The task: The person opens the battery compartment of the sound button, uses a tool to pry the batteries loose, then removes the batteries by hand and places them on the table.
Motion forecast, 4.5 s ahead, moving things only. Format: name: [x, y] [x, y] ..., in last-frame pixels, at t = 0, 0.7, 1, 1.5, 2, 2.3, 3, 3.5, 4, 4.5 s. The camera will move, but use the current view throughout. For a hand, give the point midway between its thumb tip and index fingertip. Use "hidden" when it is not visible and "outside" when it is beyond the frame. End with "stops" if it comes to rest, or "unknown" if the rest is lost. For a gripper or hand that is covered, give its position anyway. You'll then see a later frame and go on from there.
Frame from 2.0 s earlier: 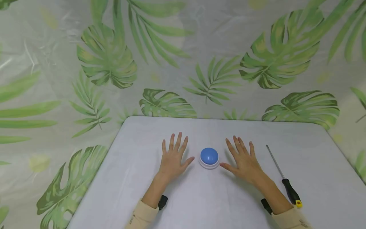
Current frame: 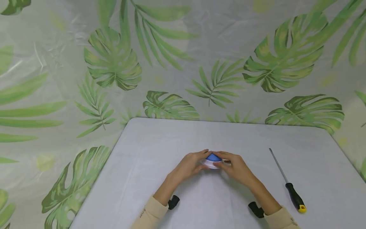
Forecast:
white battery cover: hidden hidden hidden [217, 165] [217, 162] [215, 162] [212, 159] [212, 161] stops
right hand: [216, 158] [220, 155] [221, 154] [225, 151] [225, 150] [222, 157] [220, 156] [219, 157] [216, 158] [216, 159]

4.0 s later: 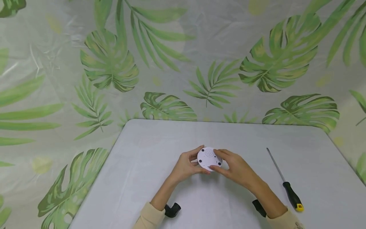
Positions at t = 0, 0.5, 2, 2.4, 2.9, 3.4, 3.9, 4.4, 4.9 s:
blue and white sound button: [209, 158] [208, 158] [207, 158] [204, 159] [201, 162] [200, 163] [203, 165] [203, 163] [201, 162]
white battery cover: [209, 162] [208, 162] [211, 165] [225, 160] [247, 149] [255, 148] [259, 150] stops
black and yellow screwdriver: [285, 183] [285, 183] [285, 183] [285, 183] [285, 183] [285, 183] [285, 183] [285, 182] [281, 160]
left hand: [209, 157] [210, 158] [208, 158] [204, 157] [201, 161] [200, 162] [204, 163] [203, 162] [202, 160]
right hand: [214, 158] [213, 159] [214, 167] [228, 161] [251, 152] [260, 153] [268, 152] [286, 180] [286, 165]

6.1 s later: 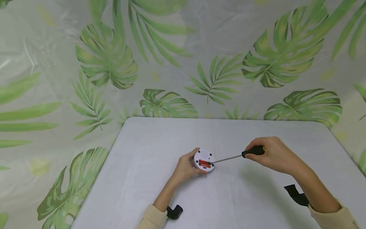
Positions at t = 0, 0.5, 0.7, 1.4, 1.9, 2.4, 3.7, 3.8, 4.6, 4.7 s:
black and yellow screwdriver: [242, 155] [245, 153] [248, 156] [249, 166] [250, 169] [250, 169] [243, 154] [240, 152] [250, 164] [250, 166]
right hand: [247, 155] [250, 153] [253, 155] [255, 166] [256, 168] [256, 169] [248, 153] [246, 152] [256, 163] [256, 165]

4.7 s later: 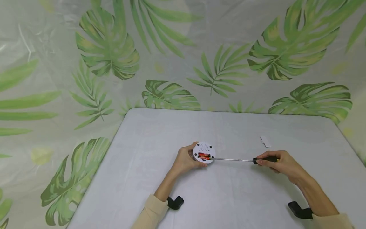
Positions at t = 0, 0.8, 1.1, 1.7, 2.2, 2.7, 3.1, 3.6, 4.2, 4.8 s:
black and yellow screwdriver: [253, 161] [253, 166] [253, 165] [255, 166] [281, 154] [303, 154] [299, 160] [291, 166] stops
right hand: [259, 160] [259, 166] [259, 165] [262, 165] [287, 156] [308, 156] [302, 163] [293, 171] [281, 162] [216, 154]

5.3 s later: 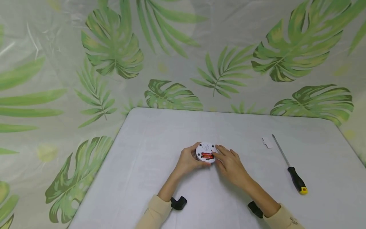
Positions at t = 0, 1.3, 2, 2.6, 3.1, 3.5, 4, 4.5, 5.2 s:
red battery: [207, 155] [230, 148] [306, 138] stops
red battery: [207, 157] [207, 157] [209, 159] [209, 159] [208, 158] [208, 158] [207, 158] [210, 156] [261, 138]
right hand: [216, 156] [236, 150] [312, 141] [310, 145] [292, 137] [233, 145] [211, 158] [214, 157] [264, 140]

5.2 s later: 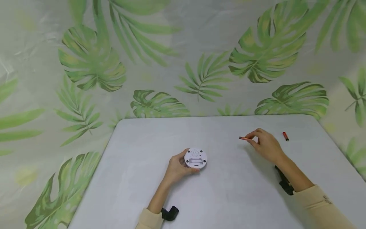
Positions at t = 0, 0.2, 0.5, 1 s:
red battery: [245, 139] [273, 132] [295, 133] hidden
right hand: [248, 140] [275, 134] [298, 134] unknown

